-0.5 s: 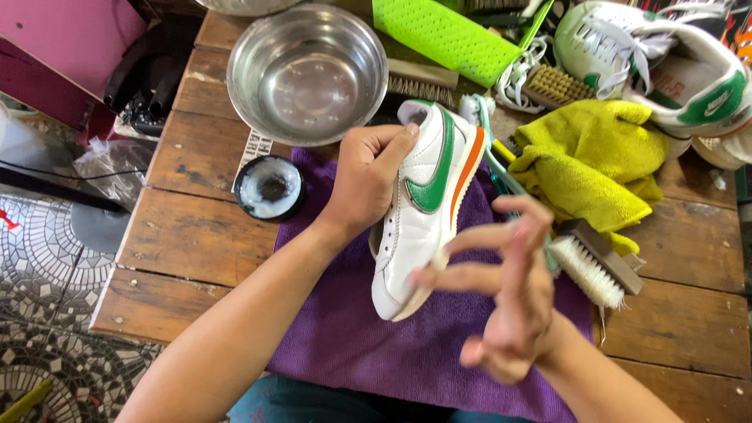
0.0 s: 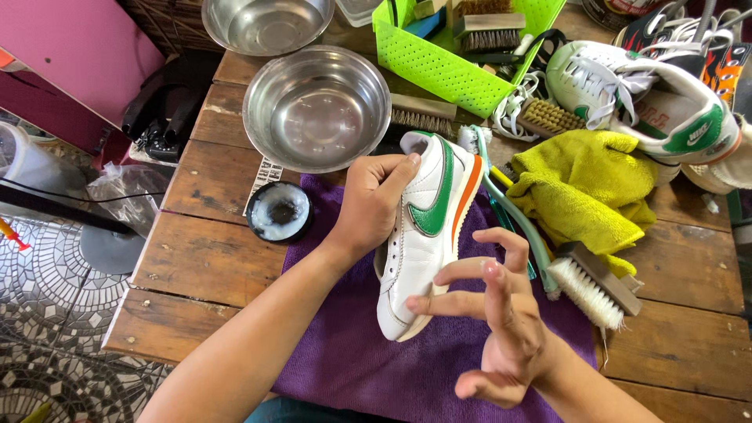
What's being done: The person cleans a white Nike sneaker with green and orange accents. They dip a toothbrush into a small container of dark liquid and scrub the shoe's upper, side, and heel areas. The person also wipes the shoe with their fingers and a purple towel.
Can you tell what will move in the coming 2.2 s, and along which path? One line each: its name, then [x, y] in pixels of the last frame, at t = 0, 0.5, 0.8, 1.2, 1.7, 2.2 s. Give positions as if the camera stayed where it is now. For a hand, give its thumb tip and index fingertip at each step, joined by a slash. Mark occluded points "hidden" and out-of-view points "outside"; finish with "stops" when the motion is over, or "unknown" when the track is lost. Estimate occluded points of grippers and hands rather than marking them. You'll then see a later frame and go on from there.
right hand: [470, 387]/[495, 261] [474, 357]/[517, 234] [470, 329]/[517, 227] [470, 350]/[519, 247] [453, 367]/[488, 282] [451, 377]/[479, 274]

